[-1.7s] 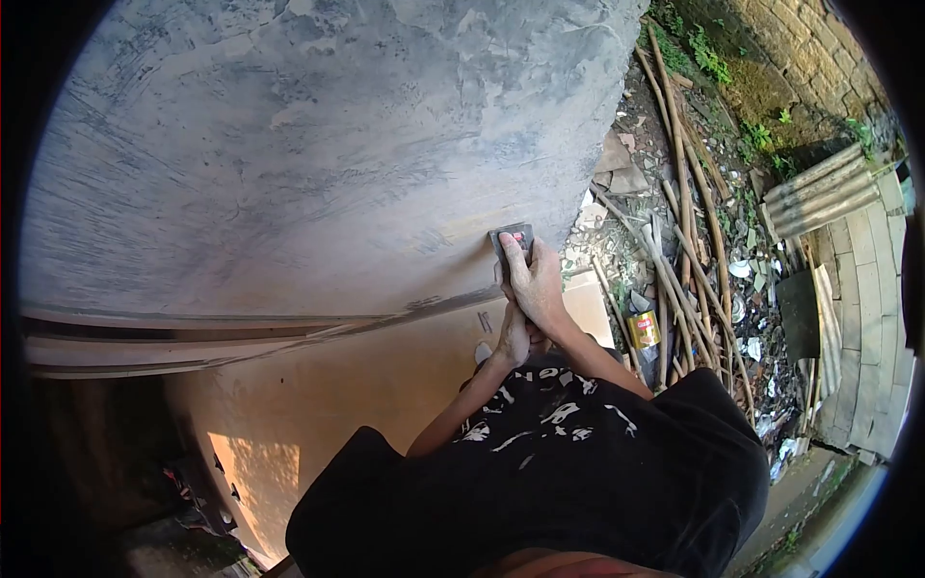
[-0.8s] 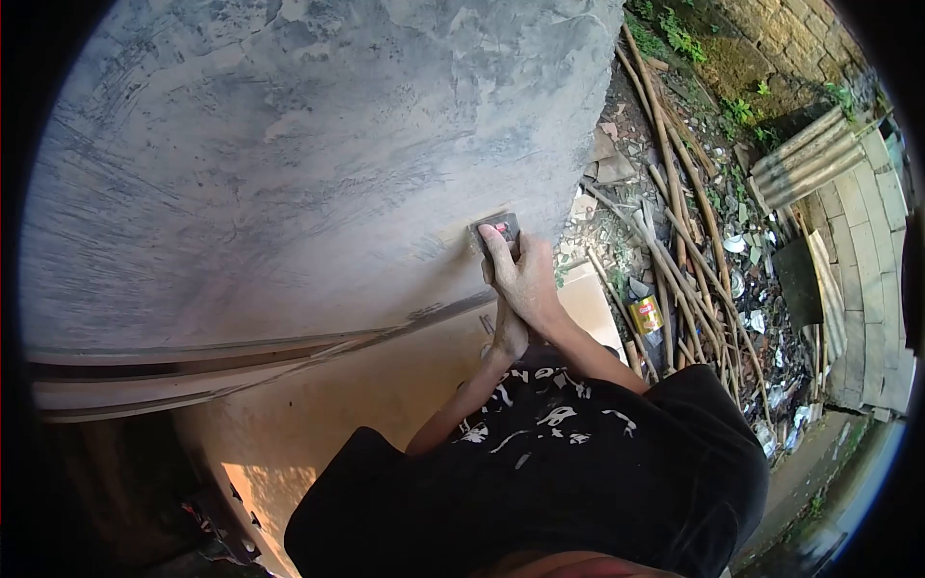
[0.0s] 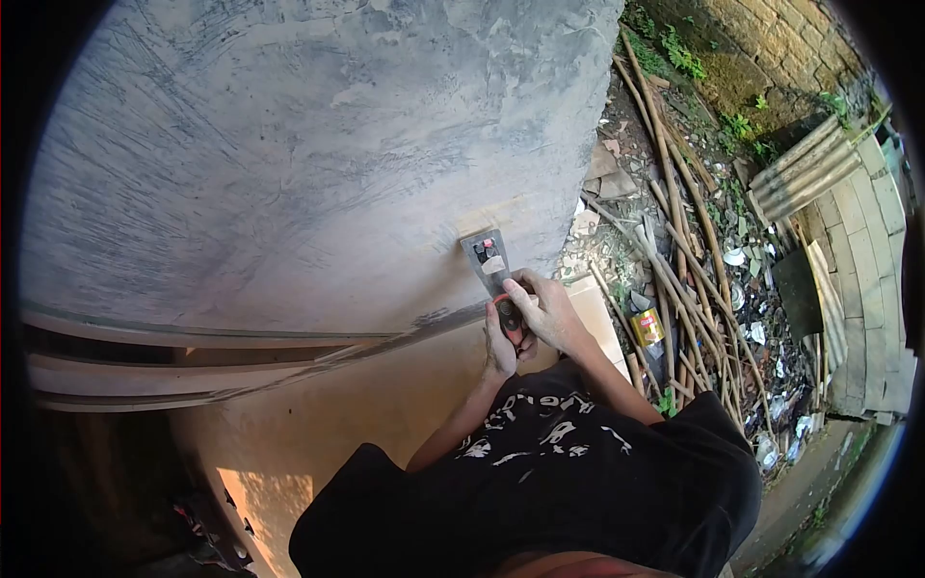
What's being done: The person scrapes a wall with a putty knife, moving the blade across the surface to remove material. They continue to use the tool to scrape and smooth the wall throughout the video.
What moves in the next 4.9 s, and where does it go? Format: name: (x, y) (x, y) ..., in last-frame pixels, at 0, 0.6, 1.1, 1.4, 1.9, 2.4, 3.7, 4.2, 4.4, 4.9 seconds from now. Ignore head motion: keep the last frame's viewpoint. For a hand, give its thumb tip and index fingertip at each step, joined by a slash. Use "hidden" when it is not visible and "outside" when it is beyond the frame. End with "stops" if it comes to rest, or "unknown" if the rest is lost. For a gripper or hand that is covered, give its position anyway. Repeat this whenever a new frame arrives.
metal putty knife: (496, 275) (480, 290) (473, 277) (471, 274) (471, 274) (469, 268) (476, 270) (479, 273) (476, 269) (486, 266)
left hand: (481, 303)/(529, 306) (448, 298)/(491, 285) (468, 276)/(505, 293) (467, 275)/(500, 291) (468, 276)/(495, 293) (464, 270)/(492, 288) (474, 266)/(501, 278) (478, 272)/(503, 285) (475, 264)/(505, 281) (487, 262)/(511, 276)
right hand: (511, 282)/(512, 286) (491, 301)/(489, 320) (488, 284)/(487, 307) (485, 284)/(481, 291) (487, 284)/(485, 289) (483, 277)/(478, 283) (492, 276)/(489, 279) (497, 283)/(489, 279) (497, 277)/(487, 271) (502, 271)/(495, 278)

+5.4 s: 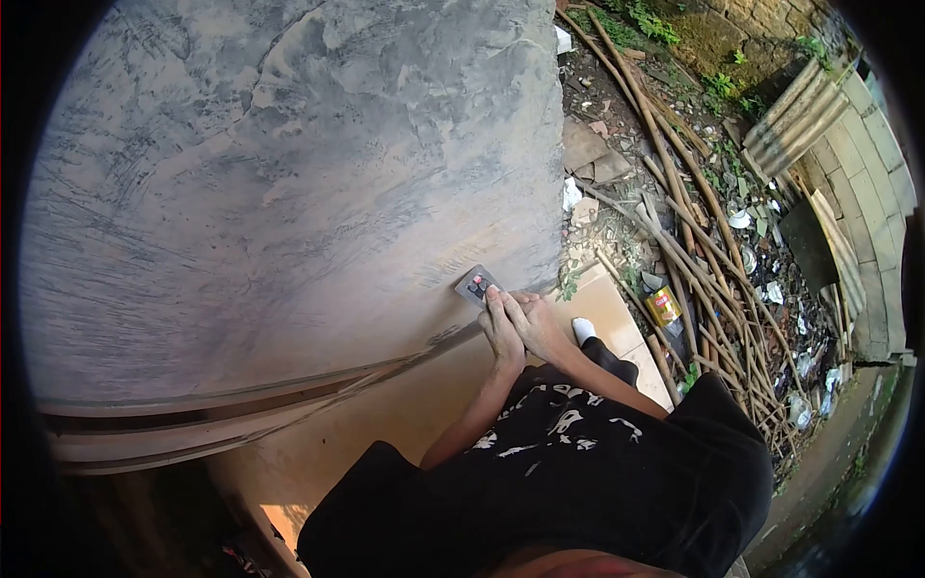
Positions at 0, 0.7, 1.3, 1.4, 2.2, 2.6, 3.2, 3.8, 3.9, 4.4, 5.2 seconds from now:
metal putty knife: (488, 295) (483, 273) (510, 286) (511, 286) (508, 282) (508, 282) (506, 284) (511, 277) (504, 272) (521, 297) (501, 287)
left hand: (487, 291)/(516, 301) (483, 279)/(511, 273) (509, 331)/(519, 309) (510, 338)/(527, 319) (507, 337)/(544, 322) (511, 328)/(539, 316) (522, 323)/(527, 309) (519, 321)/(533, 308) (518, 320)/(535, 308) (507, 287)/(540, 282) (480, 277)/(520, 282)
right hand: (506, 300)/(501, 305) (496, 280)/(494, 288) (502, 292)/(501, 311) (501, 294)/(504, 318) (500, 291)/(510, 318) (501, 287)/(512, 314) (494, 287)/(509, 317) (502, 283)/(514, 315) (494, 282)/(507, 313) (519, 305)/(526, 324) (529, 316)/(539, 335)

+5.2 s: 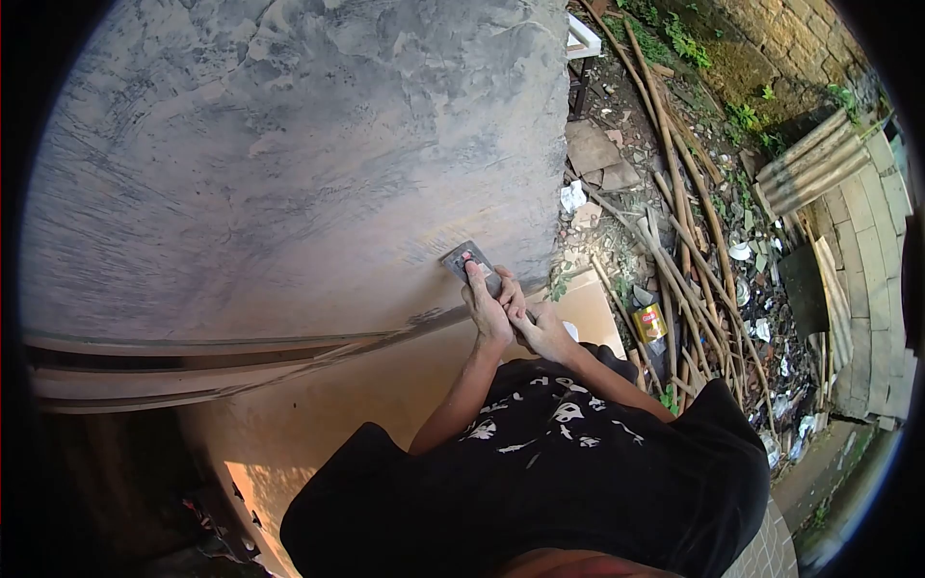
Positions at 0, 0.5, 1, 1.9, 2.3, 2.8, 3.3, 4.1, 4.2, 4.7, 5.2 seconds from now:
metal putty knife: (486, 277) (480, 278) (483, 278) (469, 266) (475, 272) (463, 268) (475, 293) (464, 282) stops
left hand: (465, 264)/(506, 275) (460, 265)/(505, 281) (461, 260)/(505, 280) (444, 254)/(493, 273) (455, 254)/(499, 274) (439, 252)/(484, 269) (459, 280)/(492, 294) (441, 270)/(477, 297) stops
right hand: (509, 310)/(517, 331) (507, 309)/(518, 337) (503, 313)/(509, 338) (497, 305)/(504, 322) (498, 307)/(508, 331) (489, 306)/(500, 332) (490, 316)/(488, 327) (479, 310)/(481, 305) (478, 310)/(480, 305) (479, 307)/(486, 313) (480, 313)/(487, 316)

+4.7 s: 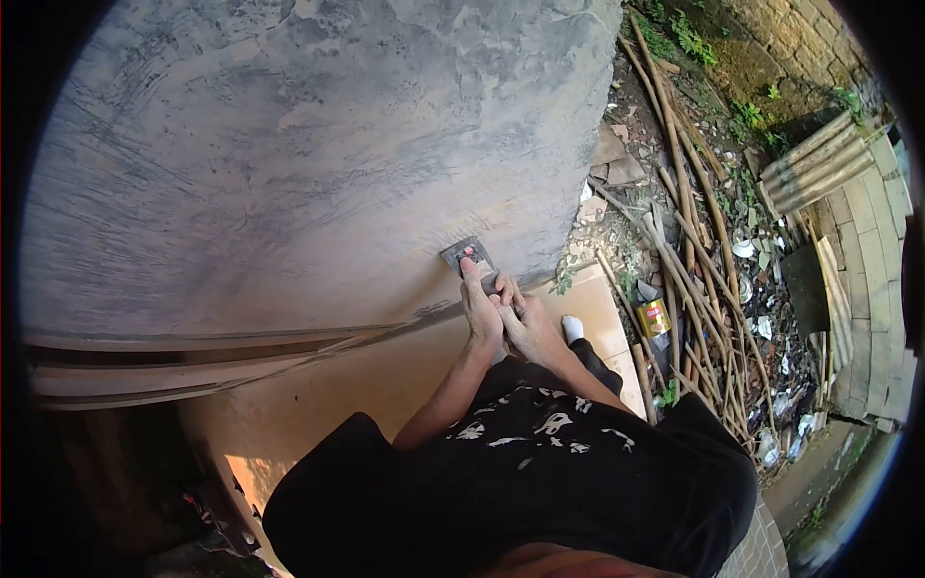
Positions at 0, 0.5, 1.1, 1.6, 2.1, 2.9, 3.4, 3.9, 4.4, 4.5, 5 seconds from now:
metal putty knife: (483, 272) (485, 273) (485, 273) (483, 271) (479, 271) (485, 281) (472, 282) (467, 281) stops
left hand: (459, 258)/(495, 290) (463, 263)/(497, 294) (463, 262)/(497, 291) (459, 261)/(499, 290) (453, 262)/(492, 292) (464, 269)/(504, 275) (453, 256)/(487, 262) (454, 259)/(486, 267) stops
right hand: (499, 299)/(504, 305) (500, 305)/(505, 308) (502, 301)/(505, 314) (500, 301)/(506, 306) (500, 296)/(508, 306) (500, 299)/(502, 317) (478, 292)/(481, 319) (472, 290)/(478, 307) (471, 290)/(472, 293) stops

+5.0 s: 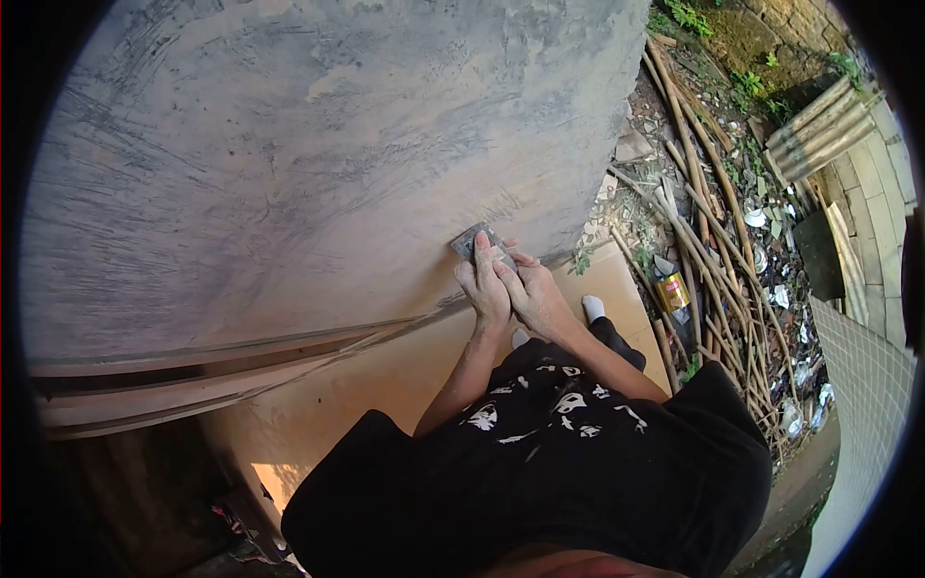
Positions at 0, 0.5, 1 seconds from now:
metal putty knife: (494, 256) (491, 267) (476, 263)
left hand: (476, 238)/(510, 246) (475, 248)/(506, 253) (456, 243)/(488, 253)

